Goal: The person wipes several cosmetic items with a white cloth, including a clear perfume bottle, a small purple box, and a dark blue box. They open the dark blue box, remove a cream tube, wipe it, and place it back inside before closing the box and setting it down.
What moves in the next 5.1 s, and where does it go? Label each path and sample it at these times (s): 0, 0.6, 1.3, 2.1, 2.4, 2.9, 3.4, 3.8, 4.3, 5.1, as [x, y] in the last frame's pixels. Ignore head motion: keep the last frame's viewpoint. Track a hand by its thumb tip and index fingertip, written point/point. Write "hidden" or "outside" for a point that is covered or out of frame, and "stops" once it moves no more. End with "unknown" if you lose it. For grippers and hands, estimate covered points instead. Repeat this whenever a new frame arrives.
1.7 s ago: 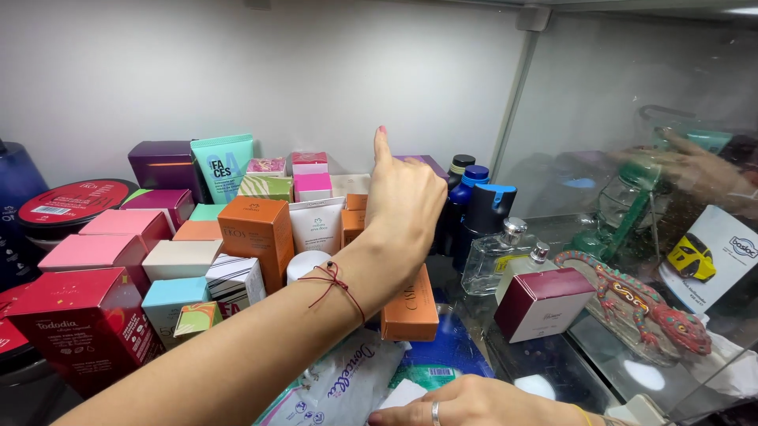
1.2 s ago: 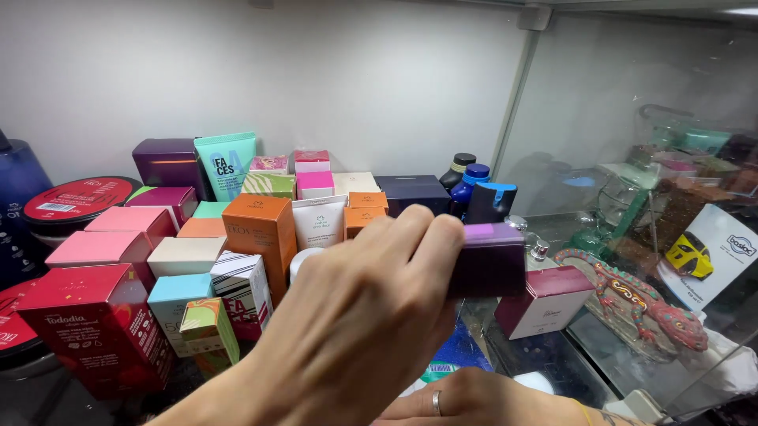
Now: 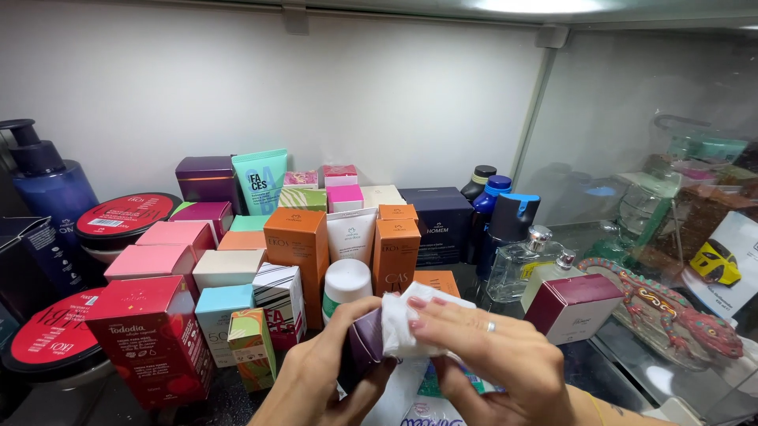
small purple box: [367, 343] [377, 335] [363, 364] [369, 337] [355, 353] [362, 361] [349, 358] [391, 368] [391, 360] [359, 339]
white cloth: [412, 322] [417, 344] [394, 316] [381, 368] [398, 353] [404, 320] [380, 349] [403, 305] [413, 293] [390, 300]
left hand: [386, 368]/[383, 302] [373, 329]/[387, 291] [354, 303]/[393, 284] [336, 285]/[392, 311] [324, 280]/[380, 304] [333, 282]/[380, 325] [355, 300]/[411, 313] [361, 352]/[424, 365] [361, 315]/[430, 344] [337, 286]/[412, 339]
right hand: [440, 352]/[417, 330] [465, 354]/[442, 335] [420, 379]/[377, 347] outside/[364, 416] [443, 393]/[410, 369] [447, 344]/[415, 310] [401, 415]/[394, 357] [403, 388]/[424, 304] [457, 357]/[422, 309] [450, 334]/[393, 306]

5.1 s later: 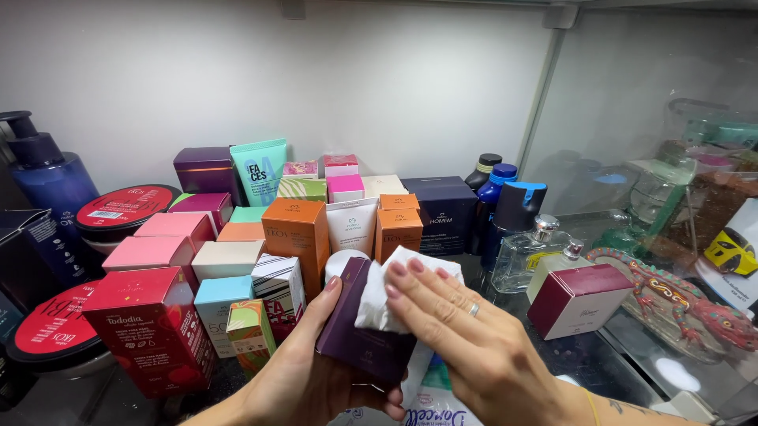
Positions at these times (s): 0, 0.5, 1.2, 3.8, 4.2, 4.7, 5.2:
small purple box: [361, 329] [363, 330] [391, 313] [621, 327] [608, 328] stops
dark blue Homem box: [441, 214] [441, 214] [441, 214] [441, 214] [441, 214] [457, 220] [482, 194]
white cloth: [391, 290] [389, 324] [381, 358] hidden [364, 387] [365, 385] [356, 386]
left hand: [338, 275]/[415, 329] [364, 315]/[410, 298] [366, 307]/[396, 325] [585, 333]/[602, 293] [439, 242]/[457, 226] [424, 215]/[433, 198] [427, 186]/[464, 134]
right hand: [453, 324]/[394, 295] [423, 389]/[388, 337] [406, 425]/[362, 401] [384, 416]/[350, 403] [388, 418]/[363, 394] [388, 419]/[359, 395] [392, 415]/[360, 393]

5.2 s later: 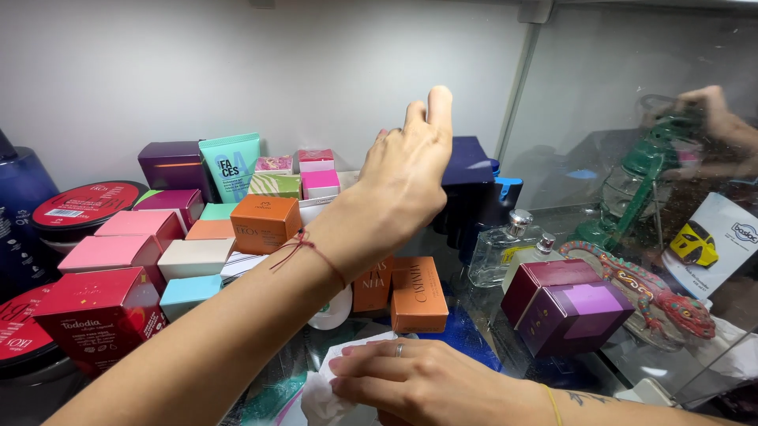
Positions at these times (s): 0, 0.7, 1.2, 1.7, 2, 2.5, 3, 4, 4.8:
dark blue Homem box: [456, 187] [350, 317] [350, 341] [327, 331] [344, 325] [347, 336] [358, 332] [330, 331] [315, 312]
white cloth: [332, 381] [388, 390] [454, 400] [355, 331] [389, 337] [441, 343] [458, 325] hidden [438, 366]
left hand: [405, 179]/[441, 126] [379, 362]/[356, 241] [368, 386]/[328, 283] [362, 392]/[310, 252] [363, 399]/[333, 273] [364, 387]/[316, 294] [363, 383]/[344, 296] [335, 354]/[347, 321] [331, 368]/[345, 289]
right hand: [368, 408]/[336, 388] outside/[372, 421] outside/[454, 388] [392, 349]/[350, 315] [402, 413]/[376, 396] [441, 335]/[408, 277] [398, 362]/[419, 306] [399, 414]/[389, 357] [367, 365]/[342, 309]

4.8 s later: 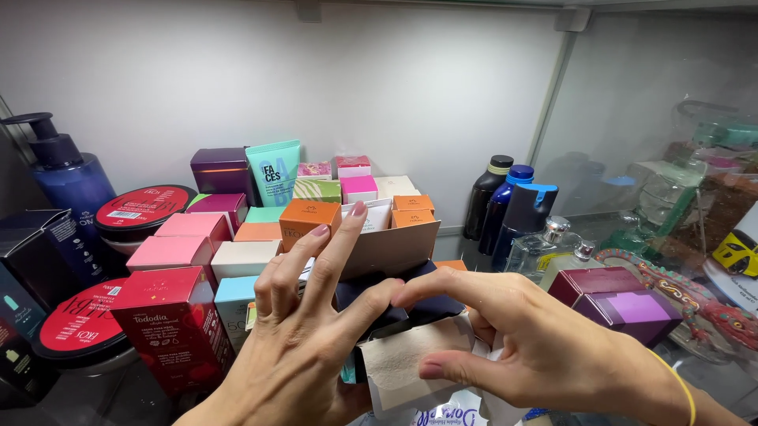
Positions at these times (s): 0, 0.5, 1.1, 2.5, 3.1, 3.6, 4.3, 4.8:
dark blue Homem box: [400, 308] [400, 325] [421, 318] [402, 327] [358, 309] [418, 294] [530, 262] [576, 225]
white cloth: [495, 367] [498, 321] [481, 311] [504, 381] [512, 375] [526, 360] [611, 346] [631, 322]
wrapped cream soap bar: hidden hidden hidden hidden hidden hidden [365, 303] [408, 345]
left hand: [380, 367]/[397, 290] [398, 375]/[351, 286] [378, 353]/[366, 335] [391, 317]/[380, 329] [332, 370]/[355, 330] unknown
right hand: [422, 364]/[396, 309] [436, 336]/[437, 283] [440, 317]/[424, 286] [427, 359]/[440, 312] [455, 343]/[438, 246] [509, 277]/[487, 209] [629, 261]/[618, 193] [568, 270]/[696, 232]

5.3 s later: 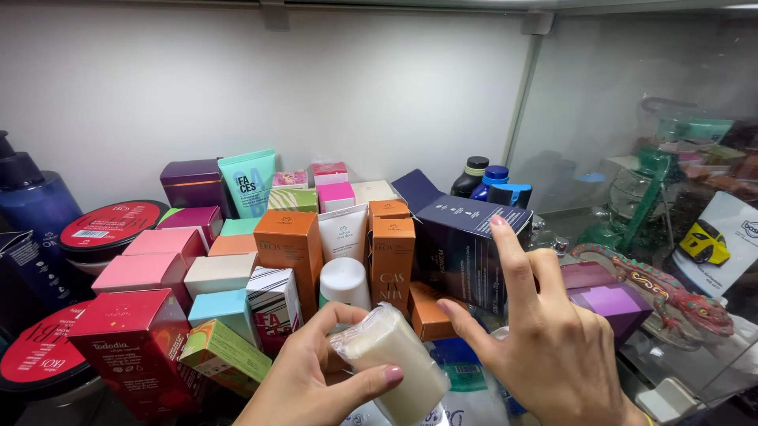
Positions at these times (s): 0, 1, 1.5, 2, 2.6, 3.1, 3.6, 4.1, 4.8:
white cloth: [506, 330] [345, 359] [400, 275] [426, 333] [410, 353] [377, 372] [357, 332] [363, 320] [359, 324]
wrapped cream soap bar: [393, 364] [362, 320] [348, 363] [350, 365] [344, 363] [335, 370] [331, 388] [339, 389] [334, 385]
left hand: [397, 365]/[379, 330] [343, 310]/[381, 308] [334, 294]/[376, 287] [332, 293]/[373, 309] [325, 288]/[362, 303] [326, 285]/[365, 300] [330, 292]/[389, 322] [338, 302]/[385, 304] [334, 292]/[387, 319]
right hand: [450, 300]/[505, 220] [393, 410]/[352, 394] [473, 324]/[405, 282] [408, 332]/[402, 327] [391, 356]/[410, 345] outside/[369, 390] [380, 409]/[343, 375] [397, 408]/[357, 388] [395, 400]/[361, 375]

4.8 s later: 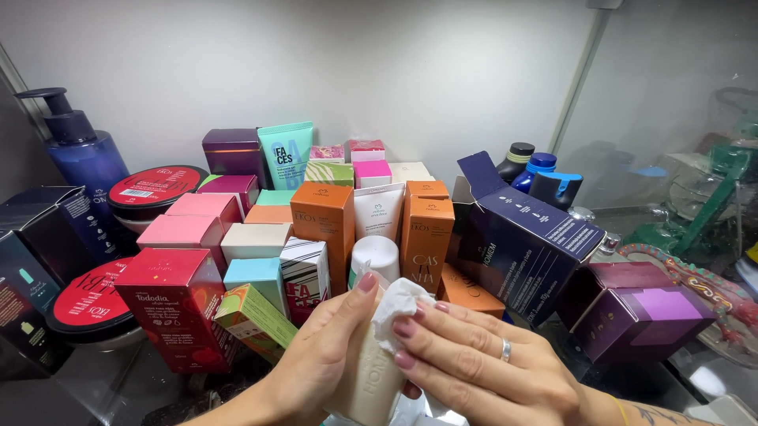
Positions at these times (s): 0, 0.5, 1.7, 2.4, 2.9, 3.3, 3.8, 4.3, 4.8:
dark blue Homem box: [528, 251] [528, 251] [528, 251] [528, 251] [528, 251] [528, 251] [528, 251] [536, 248] [542, 302]
white cloth: [400, 310] [413, 330] [352, 384] [394, 402] [362, 353] [366, 367] [611, 275] [601, 253] [659, 393]
wrapped cream soap bar: [367, 369] [387, 373] [391, 330] [368, 330] [378, 326] [383, 327] [373, 342] [388, 336] [341, 285]
left hand: [373, 275]/[424, 308] [381, 299]/[430, 347] [377, 277]/[424, 318] [349, 255]/[412, 319] [354, 264]/[409, 308] [358, 267]/[408, 301] [359, 262]/[395, 279] [385, 297]/[401, 270] [310, 323]/[191, 243]
right hand: [436, 391]/[399, 362] [473, 354]/[398, 325] outside/[364, 411] [458, 408]/[413, 404] [426, 422]/[376, 395] [428, 425]/[380, 397] [606, 259]/[569, 242] [526, 253]/[578, 181] [563, 368]/[626, 282]

